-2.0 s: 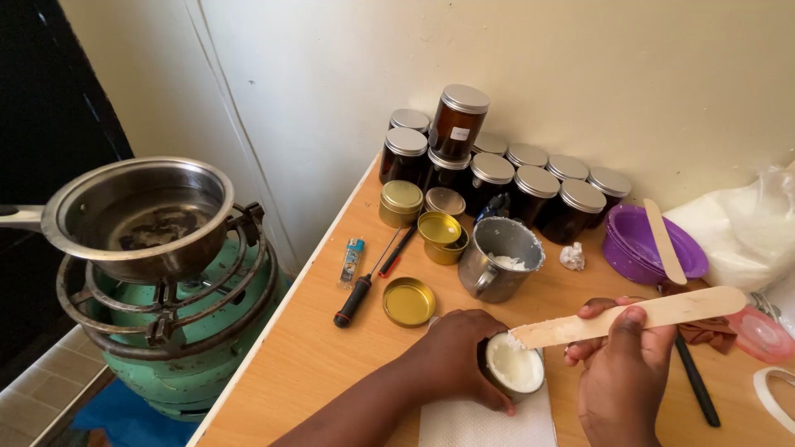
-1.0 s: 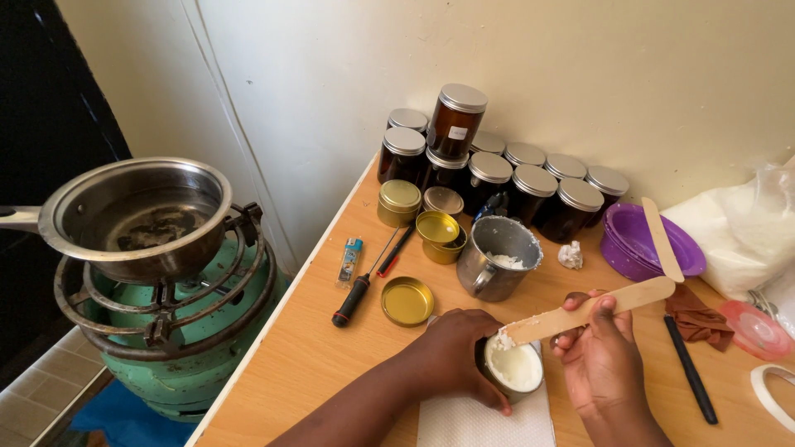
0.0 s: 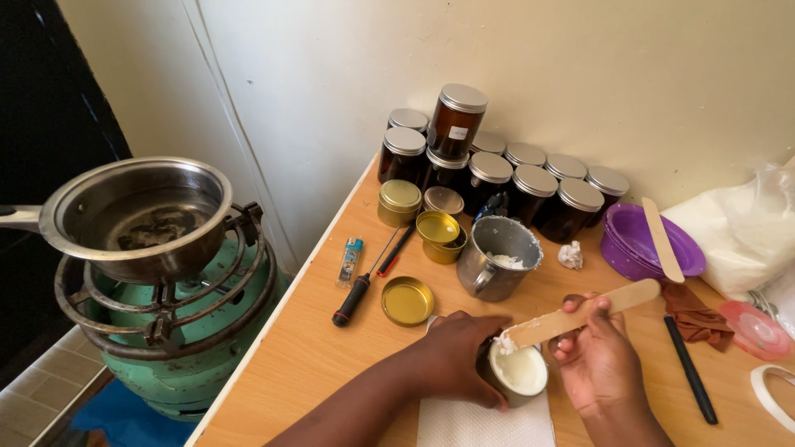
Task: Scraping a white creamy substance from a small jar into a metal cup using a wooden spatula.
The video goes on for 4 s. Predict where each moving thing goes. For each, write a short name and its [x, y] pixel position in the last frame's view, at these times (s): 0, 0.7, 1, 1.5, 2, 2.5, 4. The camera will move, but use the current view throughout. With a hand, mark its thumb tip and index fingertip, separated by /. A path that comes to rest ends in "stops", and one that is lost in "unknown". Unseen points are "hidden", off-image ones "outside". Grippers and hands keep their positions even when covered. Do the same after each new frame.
wooden spatula with white residue: [580, 314] [602, 311] [584, 310] [619, 313] [608, 311] stops
right hand: [599, 297]/[591, 301] [616, 296]/[606, 300] [599, 294]/[592, 298] [636, 297]/[625, 303] [626, 295]/[616, 302] [636, 299]/[624, 303] [626, 293]/[612, 300]

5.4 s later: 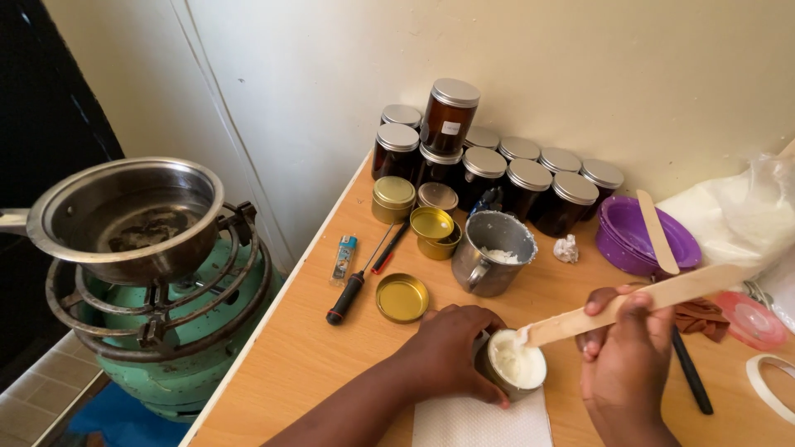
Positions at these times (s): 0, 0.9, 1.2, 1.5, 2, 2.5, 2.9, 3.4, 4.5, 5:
wooden spatula with white residue: [631, 304] [611, 306] [606, 305] [581, 302] [635, 305] [614, 304] [603, 302] [626, 306] [604, 299] [595, 291]
small open tin of white cream: [513, 364] [512, 365] [512, 364] [512, 365] [513, 365] [513, 366] [513, 366] [517, 367] [514, 372] [519, 379]
left hand: [504, 409]/[503, 335] [503, 411]/[508, 338] [502, 410]/[510, 340] [500, 409]/[512, 340] [499, 409]/[510, 339] [500, 407]/[514, 334] [497, 408]/[509, 344] [498, 404]/[517, 320] [504, 419]/[511, 353] [505, 426]/[522, 357]
right hand: [639, 290]/[626, 295] [625, 289]/[612, 297] [617, 287]/[606, 294] [590, 287]/[578, 291] [640, 292]/[625, 299] [625, 288]/[613, 297] [614, 286]/[606, 293] [641, 290]/[627, 297] [604, 289]/[588, 293] [588, 283]/[573, 287]

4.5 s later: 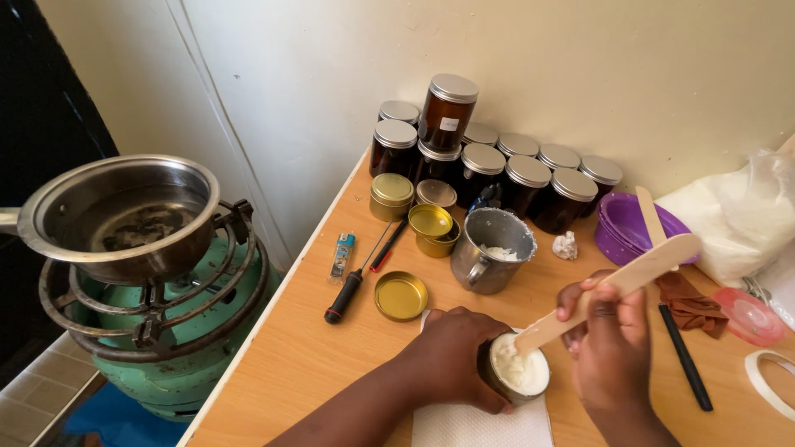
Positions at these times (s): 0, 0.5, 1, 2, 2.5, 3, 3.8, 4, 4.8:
wooden spatula with white residue: [606, 294] [597, 286] [580, 292] [605, 296] [609, 292] [610, 298] [592, 294] [603, 301] [636, 305]
left hand: [505, 415]/[512, 349] [507, 422]/[523, 352] [505, 421]/[511, 361] [498, 415]/[520, 350] [497, 414]/[520, 353] [514, 425]/[509, 343] [506, 423]/[513, 359] [508, 423]/[507, 362] [508, 418]/[514, 318]
right hand: [606, 284]/[590, 289] [590, 278]/[575, 282] [572, 288]/[557, 291] [590, 294]/[583, 296] [597, 288]/[586, 289] [595, 292]/[585, 293] [584, 289]/[570, 293] [589, 295]/[576, 299] [622, 298]/[614, 298]

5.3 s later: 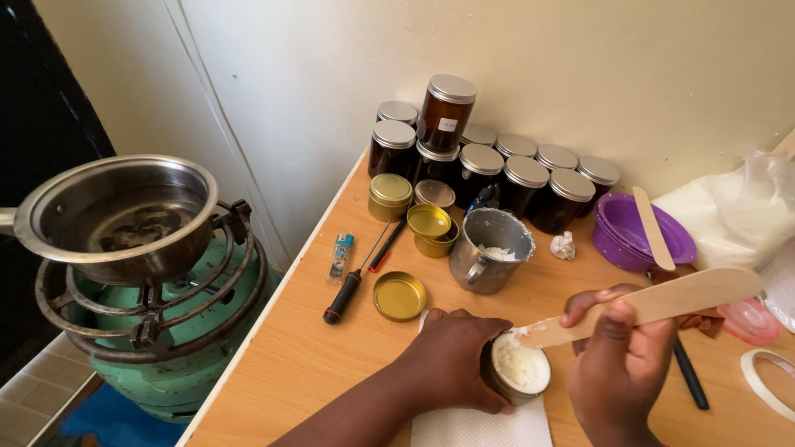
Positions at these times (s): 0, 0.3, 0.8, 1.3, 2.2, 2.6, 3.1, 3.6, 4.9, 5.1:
wooden spatula with white residue: [637, 307] [636, 304] [625, 297] [588, 302] [589, 300] [559, 309] [588, 290] [656, 285] [624, 308] [627, 305]
right hand: [621, 303]/[613, 304] [622, 298]/[614, 298] [626, 285]/[615, 286] [597, 277]/[582, 282] [621, 268]/[573, 276] [570, 279]/[562, 291] [596, 271]/[587, 283] [648, 272]/[639, 281] [593, 308]/[591, 305] [600, 303]/[599, 302]

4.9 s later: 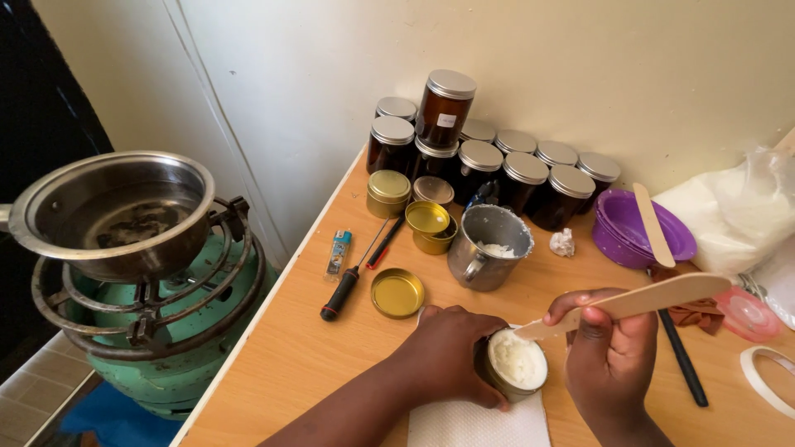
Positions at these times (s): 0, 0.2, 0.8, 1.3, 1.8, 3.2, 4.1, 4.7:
wooden spatula with white residue: [622, 305] [626, 302] [601, 327] [581, 319] [568, 288] [593, 331] [575, 291] [617, 311]
left hand: [502, 414]/[510, 341] [504, 414]/[513, 339] [503, 414]/[512, 339] [502, 413]/[510, 338] [504, 412]/[512, 334] [505, 403]/[507, 330] [505, 403]/[508, 324] [483, 387]/[506, 306]
right hand: [591, 306]/[590, 302] [598, 300]/[597, 299] [573, 327]/[567, 321] [557, 321]/[552, 318] [561, 287]/[550, 289] [563, 327]/[560, 325] [557, 297]/[554, 301] [587, 311]/[582, 310]

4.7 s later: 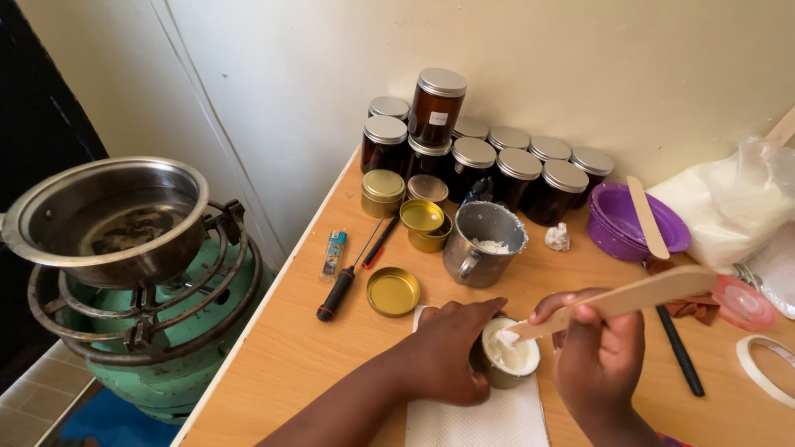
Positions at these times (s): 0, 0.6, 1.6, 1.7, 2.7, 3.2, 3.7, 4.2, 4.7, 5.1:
wooden spatula with white residue: [609, 304] [568, 334] [588, 321] [585, 336] [572, 282] [604, 333] [580, 339] [560, 302] [566, 278] [548, 283]
left hand: [479, 382]/[501, 301] [502, 400]/[504, 330] [488, 393]/[502, 299] [497, 404]/[498, 300] [502, 399]/[499, 320] [501, 392]/[492, 318] [499, 393]/[495, 320] [498, 394]/[497, 320] [496, 396]/[494, 317] [496, 399]/[497, 325]
right hand: [580, 305]/[575, 303] [542, 331]/[537, 321] [558, 324]/[550, 323] [554, 337]/[543, 326] [559, 283]/[548, 288] [568, 330]/[557, 326] [546, 337]/[537, 324] [537, 315]/[530, 310] [550, 280]/[542, 288] [541, 273]/[528, 287]

